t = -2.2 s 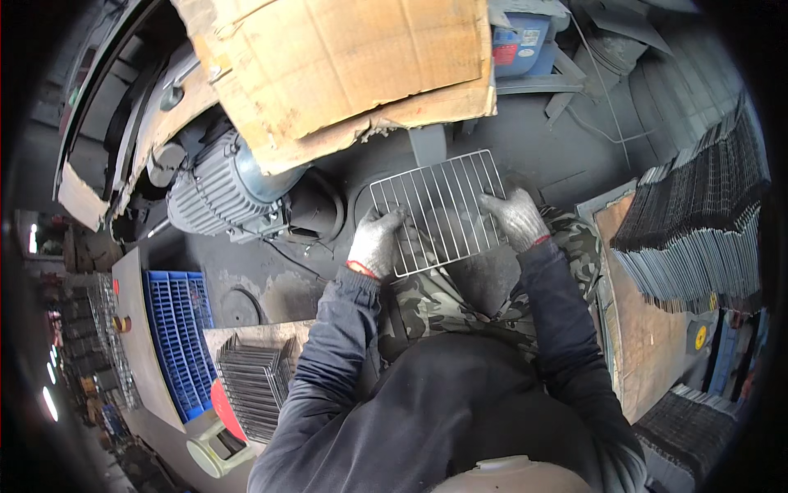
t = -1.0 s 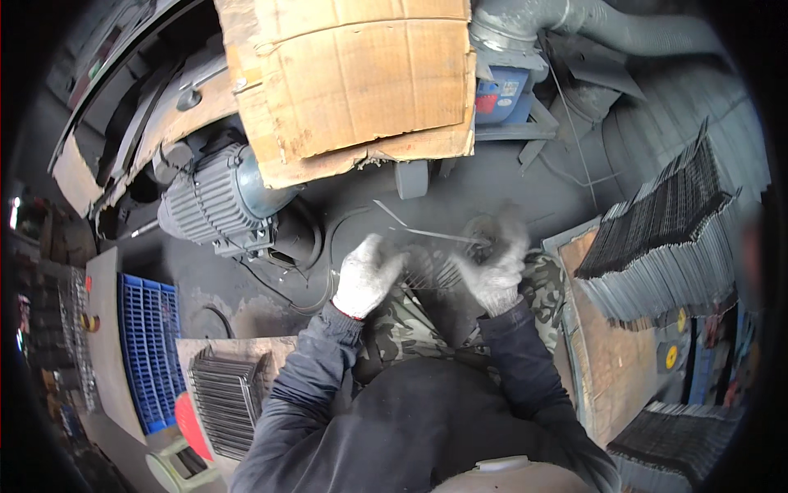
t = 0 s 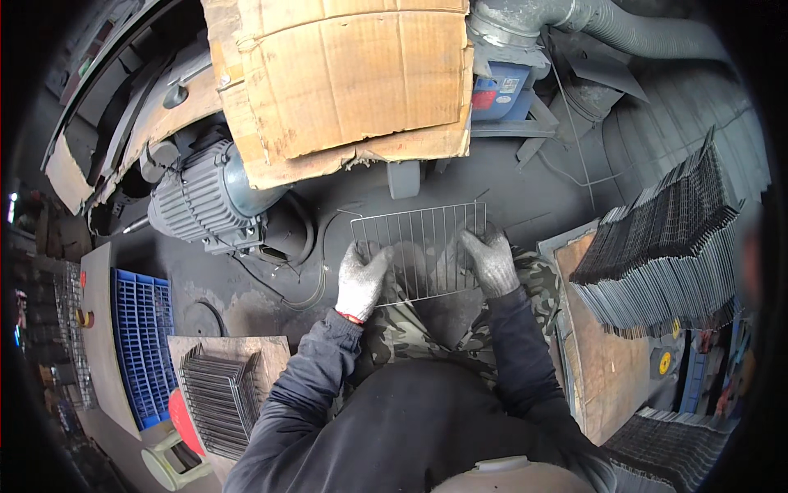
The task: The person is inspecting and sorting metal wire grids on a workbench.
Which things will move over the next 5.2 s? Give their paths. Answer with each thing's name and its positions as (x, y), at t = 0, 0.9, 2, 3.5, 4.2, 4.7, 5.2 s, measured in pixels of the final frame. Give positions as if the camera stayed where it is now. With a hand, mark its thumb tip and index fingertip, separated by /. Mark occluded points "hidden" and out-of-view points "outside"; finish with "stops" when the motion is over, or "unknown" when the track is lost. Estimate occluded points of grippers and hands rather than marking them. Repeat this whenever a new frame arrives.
metal wire grid: (421, 253) (441, 241) (441, 238) (354, 250) (394, 293) (395, 302) (398, 292)
left hand: (388, 249)/(381, 252) (405, 232)/(399, 232) (405, 231)/(399, 236) (316, 245)/(317, 246) (359, 289)/(355, 282) (356, 298)/(351, 297) (351, 285)/(359, 284)
right hand: (464, 235)/(465, 227) (476, 228)/(478, 216) (472, 220)/(473, 212) (397, 242)/(403, 229) (441, 292)/(441, 285) (435, 301)/(434, 290) (439, 290)/(438, 283)

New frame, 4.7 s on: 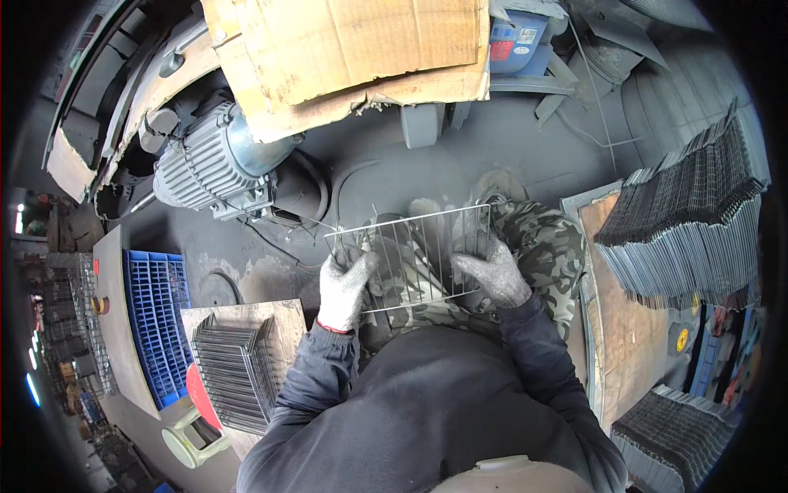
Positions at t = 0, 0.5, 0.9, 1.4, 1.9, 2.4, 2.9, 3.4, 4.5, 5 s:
metal wire grid: (412, 259) (416, 249) (419, 247) (419, 251) (417, 255) (416, 255) (414, 251) (418, 250) (464, 198) (502, 197)
left hand: (371, 256)/(366, 255) (366, 242)/(374, 241) (379, 248)/(378, 240) (380, 247)/(379, 246) (376, 249)/(376, 249) (377, 245)/(380, 243) (379, 249)/(378, 239) (374, 249)/(376, 238) (432, 185)/(425, 182) (467, 179)/(461, 178)
right hand: (456, 257)/(454, 246) (459, 246)/(457, 239) (462, 242)/(464, 238) (464, 243)/(466, 244) (461, 248)/(459, 250) (461, 246)/(457, 246) (458, 245)/(455, 247) (458, 244)/(455, 244) (505, 187)/(500, 192) (551, 184)/(545, 184)

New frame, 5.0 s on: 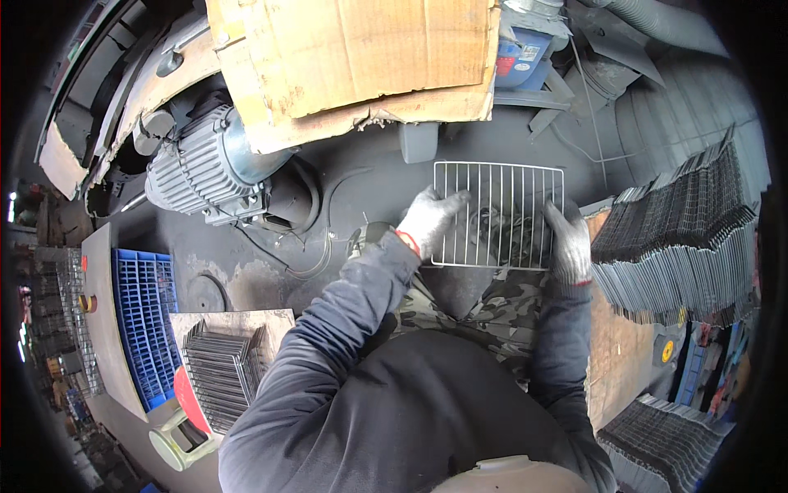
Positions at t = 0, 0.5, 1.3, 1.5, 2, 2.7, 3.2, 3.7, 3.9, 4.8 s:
metal wire grid: (497, 214) (457, 236) (448, 227) (440, 230) (420, 221) (407, 194) (416, 194) (490, 162) hidden (751, 191)
left hand: (465, 195)/(458, 194) (441, 250)/(426, 219) (398, 229)/(402, 230) (384, 229)/(391, 239) (363, 211)/(373, 213) (361, 186)/(375, 185) (362, 191)/(375, 189) (342, 227)/(385, 227) (404, 237)/(442, 245) (411, 241)/(438, 246)
right hand: (547, 204)/(541, 203) (473, 248)/(478, 222) (488, 244)/(479, 229) (477, 282)/(474, 233) (483, 184)/(462, 186) (471, 170)/(458, 173) (474, 169)/(459, 177) (589, 246)/(585, 224) unknown

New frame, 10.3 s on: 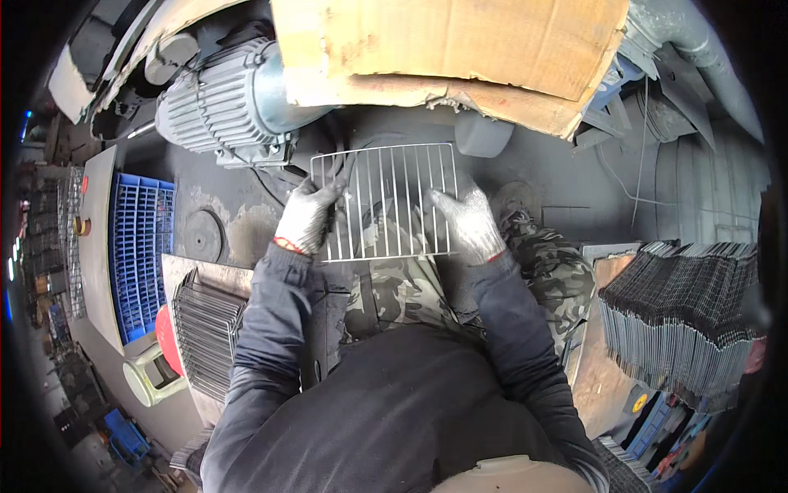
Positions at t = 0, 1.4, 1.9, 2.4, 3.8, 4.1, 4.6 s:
metal wire grid: (385, 202) (481, 207) (479, 209) (460, 208) hidden hidden hidden
left hand: (342, 183)/(339, 185) (447, 193)/(437, 193) (439, 196)/(434, 196) (427, 192)/(420, 193) (165, 307)/(162, 307) (177, 298)/(182, 297) (169, 317)/(167, 310)
right hand: (440, 196)/(437, 190) (520, 203)/(520, 194) (519, 202)/(519, 194) (503, 199)/(503, 193) unknown

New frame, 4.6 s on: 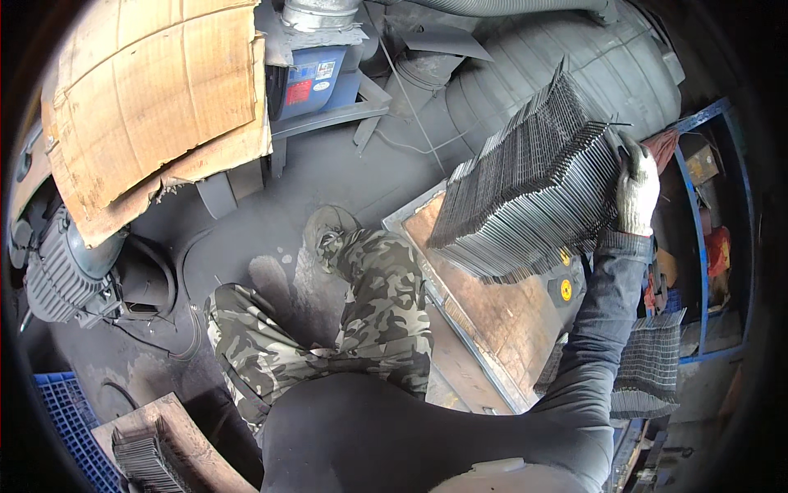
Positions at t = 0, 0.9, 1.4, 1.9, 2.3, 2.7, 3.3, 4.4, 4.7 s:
metal wire grid: hidden (181, 340) (273, 244) (271, 247) (282, 243) (253, 258) (261, 246) (251, 280) (266, 239)
left hand: (129, 481)/(125, 477) (176, 311)/(156, 292) (235, 248)/(229, 251) (233, 250)/(230, 253) (242, 242)/(236, 246) (220, 249)/(222, 256) (226, 241)/(231, 246) (221, 306)/(171, 284) (234, 286)/(212, 272)
right hand: (628, 155)/(626, 136) (210, 309)/(206, 289) (306, 217)/(302, 210) (300, 217)/(298, 209) (308, 210)/(305, 207) (291, 230)/(292, 218) (302, 209)/(301, 205) (293, 277)/(293, 245) (308, 276)/(307, 249)

